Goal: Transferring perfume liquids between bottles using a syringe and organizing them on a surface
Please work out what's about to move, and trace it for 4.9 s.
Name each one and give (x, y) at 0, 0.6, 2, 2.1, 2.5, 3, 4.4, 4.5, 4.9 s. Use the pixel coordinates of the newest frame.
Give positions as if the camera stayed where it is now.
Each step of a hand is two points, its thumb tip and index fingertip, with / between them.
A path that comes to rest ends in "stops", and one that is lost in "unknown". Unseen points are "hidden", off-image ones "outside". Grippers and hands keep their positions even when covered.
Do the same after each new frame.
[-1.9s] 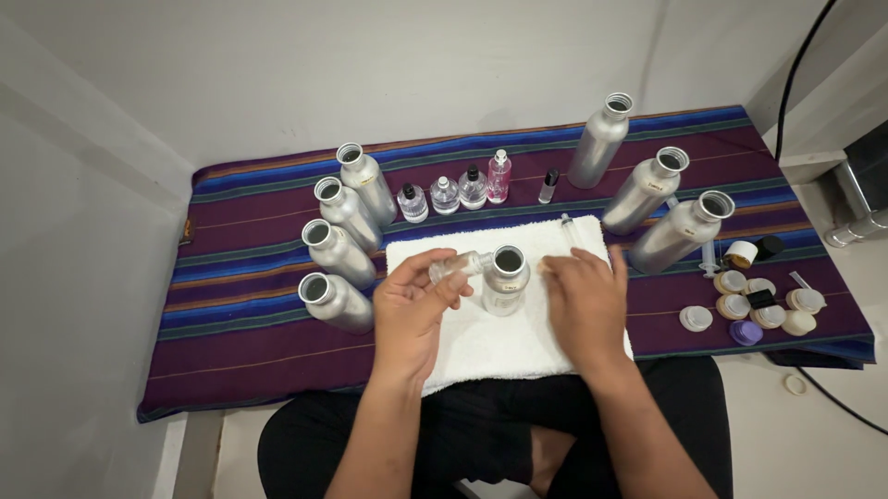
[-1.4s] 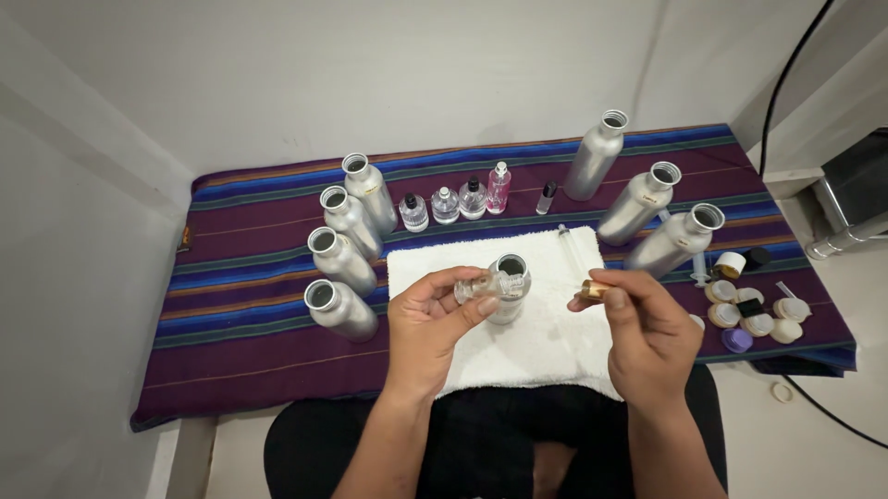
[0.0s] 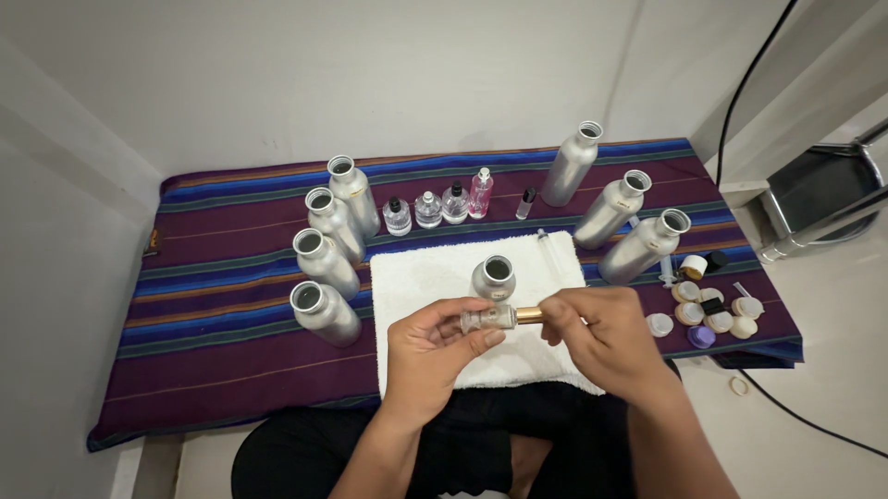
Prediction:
slim glass perfume bottle: (486, 319) (497, 322) (502, 202) stops
gold spray cap: (529, 315) (543, 315) (508, 182) stops
small clear glass vial: (523, 209) (523, 209) (539, 209) (541, 213) (492, 275) (487, 274) (479, 271) stops
slim black spray cap: (529, 195) (529, 195) hidden hidden (519, 256) (511, 256) (521, 253) (522, 254) (527, 248)
left hand: (501, 340)/(488, 305) (512, 342)/(499, 307) (506, 329)/(481, 279) (511, 323)/(468, 257) (489, 285)/(490, 259) (483, 292)/(490, 269) (475, 279)/(477, 256) (478, 274)/(480, 255) (498, 264)/(497, 256)
right hand: (548, 301)/(547, 338) (528, 329)/(527, 311) (544, 201)/(557, 200) (561, 198)/(565, 192) (503, 262)/(492, 250) (498, 267)/(500, 247) (526, 260)/(514, 249) (526, 262)/(512, 246) (531, 257)/(519, 242)

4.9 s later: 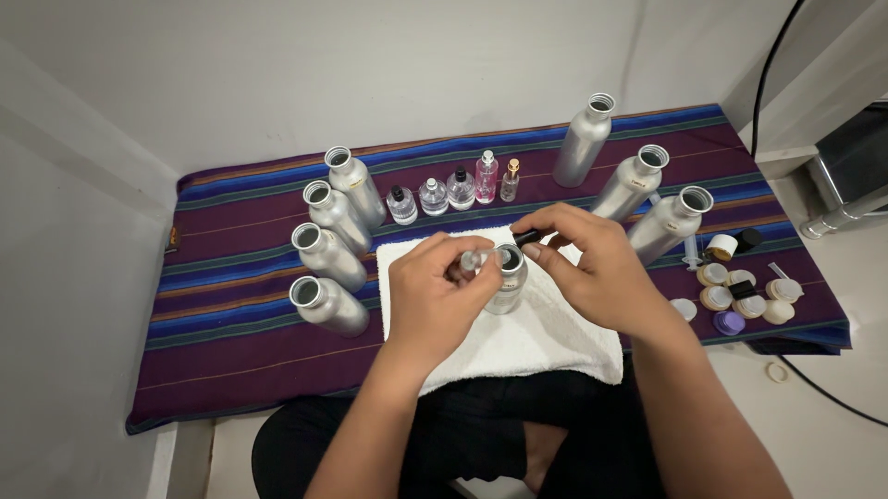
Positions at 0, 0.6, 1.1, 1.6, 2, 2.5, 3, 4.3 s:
small clear glass vial: (475, 261) (490, 246) (485, 245) (491, 241) (489, 264) (494, 280) (503, 323) (525, 189)
slim black spray cap: (527, 237) (535, 243) (536, 245) (535, 237) (532, 261) (539, 276) (546, 322) (530, 174)
left hand: (491, 257)/(491, 248) (512, 243)/(506, 242) (509, 242)/(501, 238) (474, 242)/(475, 232) (489, 267)/(488, 249) (498, 289)/(493, 266) (506, 334)/(503, 307) (452, 277)/(465, 273)
right hand: (528, 247)/(515, 232) (534, 251)/(521, 232) (533, 252)/(521, 234) (532, 252)/(533, 222) (538, 243)/(538, 286) (553, 255)/(535, 286) (531, 355)/(533, 308) (535, 219)/(523, 193)

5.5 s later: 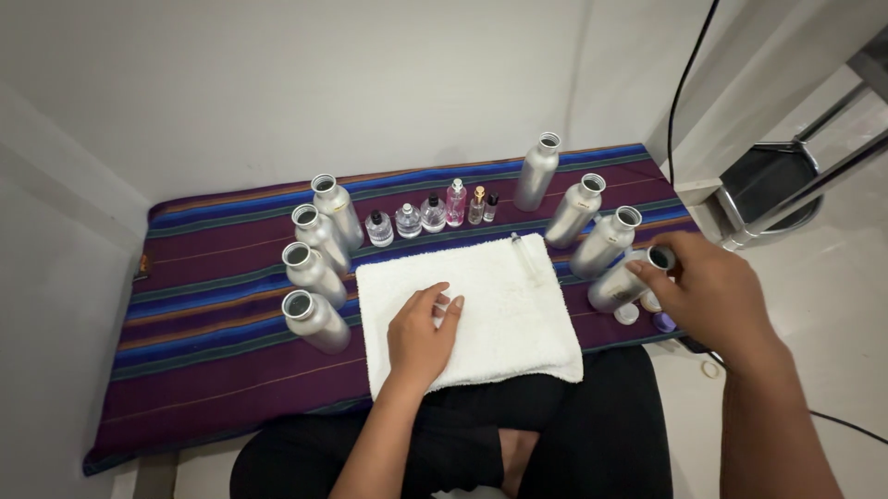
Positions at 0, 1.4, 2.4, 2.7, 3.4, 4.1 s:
round glass perfume bottle: (379, 231) (379, 231) (379, 231) (379, 231) (382, 227) (458, 295)
short black bottle cap: (376, 216) (376, 216) (376, 216) (376, 216) (379, 217) (458, 285)
clear plastic syringe: (523, 258) (523, 258) (523, 258) (523, 258) (531, 275) (527, 273)
left hand: (458, 301)/(449, 287) (467, 308)/(432, 277) (472, 327)/(431, 293) (473, 313)/(427, 278) (391, 225)/(367, 208) (461, 296)/(455, 280)
right hand: (635, 265)/(660, 265) (470, 313)/(473, 280) (465, 302)/(479, 268) (492, 297)/(502, 265) (508, 317)/(526, 279) (508, 316)/(527, 279)

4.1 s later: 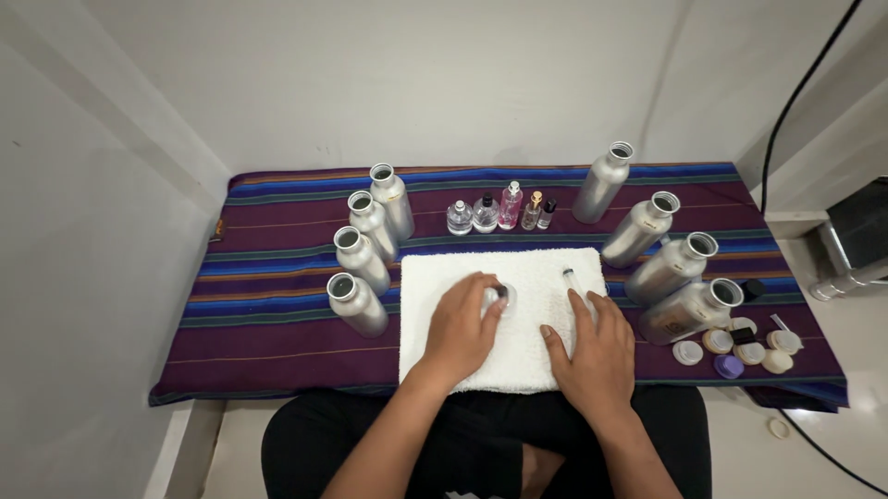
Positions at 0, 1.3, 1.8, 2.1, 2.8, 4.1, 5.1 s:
aluminium bottle: (362, 261) (362, 261) (362, 261) (361, 260) (420, 267) (520, 331) (520, 331)
short black bottle cap: (499, 290) (560, 275) (554, 281) stops
clear plastic syringe: (574, 288) hidden (575, 290) (575, 290) (596, 312) (555, 288) (538, 288)
left hand: (500, 301)/(497, 284) (508, 315)/(494, 283) (413, 291)/(387, 270) (370, 245)/(336, 229) (431, 276)/(412, 249) (561, 313)/(563, 270) (540, 308)/(541, 290)
right hand: (548, 329)/(574, 294) (552, 283)/(565, 272) (581, 324)/(588, 301) (579, 322)/(590, 296) (591, 316)/(601, 307) (559, 293)/(557, 264) (544, 279)/(543, 260)

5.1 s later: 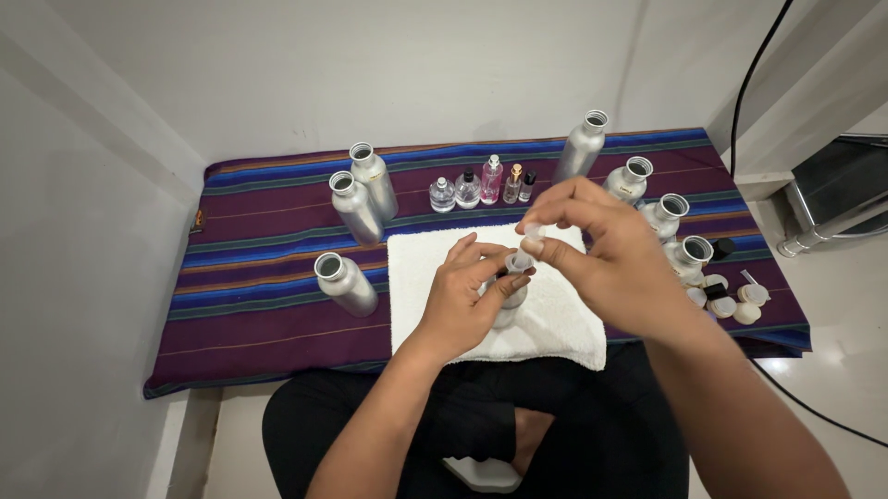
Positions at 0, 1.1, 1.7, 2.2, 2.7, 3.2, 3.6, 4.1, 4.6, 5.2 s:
aluminium bottle: (506, 301) (505, 288) (431, 244) (356, 242) (344, 237) stops
clear plastic syringe: (522, 258) (556, 258) (604, 257) (588, 281) (540, 250) (511, 245) (495, 242) (496, 247) (495, 252) (547, 273)
left hand: (524, 277)/(525, 259) (529, 293)/(506, 268) (443, 229)/(415, 224) (354, 217)/(322, 219) (479, 278)/(458, 228) (496, 282)/(497, 255) (491, 283)/(489, 256) (493, 282)/(491, 258) (493, 280)/(491, 257) (493, 286)/(479, 254)
right hand: (526, 246)/(524, 229) (614, 237)/(616, 233) (694, 254)/(709, 256) (660, 286)/(666, 282) (591, 239)/(590, 237) (527, 223)/(519, 209) (503, 218)/(498, 210) (501, 233)/(498, 220) (498, 245)/(493, 219) (549, 295)/(567, 279)

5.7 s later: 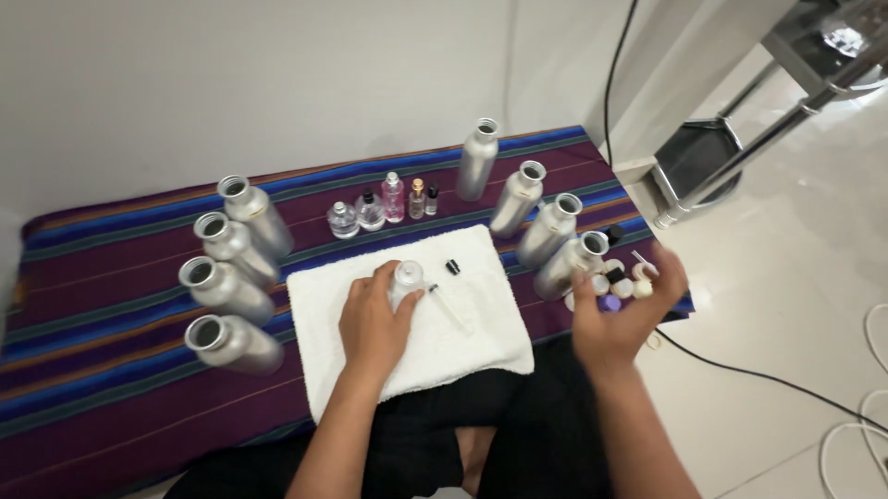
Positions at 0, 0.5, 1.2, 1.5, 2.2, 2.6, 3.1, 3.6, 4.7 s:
aluminium bottle: (569, 266) (568, 270) (384, 318) (373, 317) (376, 318) (381, 323) (380, 327) (378, 329) (365, 311)
clear plastic syringe: (450, 309) (450, 309) (446, 303) (450, 313) (485, 302) (449, 322) (425, 326) (421, 330) (412, 299)
left hand: (417, 295)/(395, 268) (422, 314)/(375, 267) (399, 338)/(371, 294) (375, 331)/(357, 293) (372, 333)/(361, 293) (378, 341)/(367, 301) (375, 332)/(367, 299) (370, 330)/(367, 301) (369, 327)/(352, 290)
right hand: (579, 269)/(664, 249) (550, 294)/(640, 222) (450, 345)/(439, 299) (480, 339)/(454, 322) (517, 323)/(508, 299) (490, 336)/(483, 322) (436, 334)/(440, 331) (463, 338)/(442, 333) (471, 305)/(443, 289)

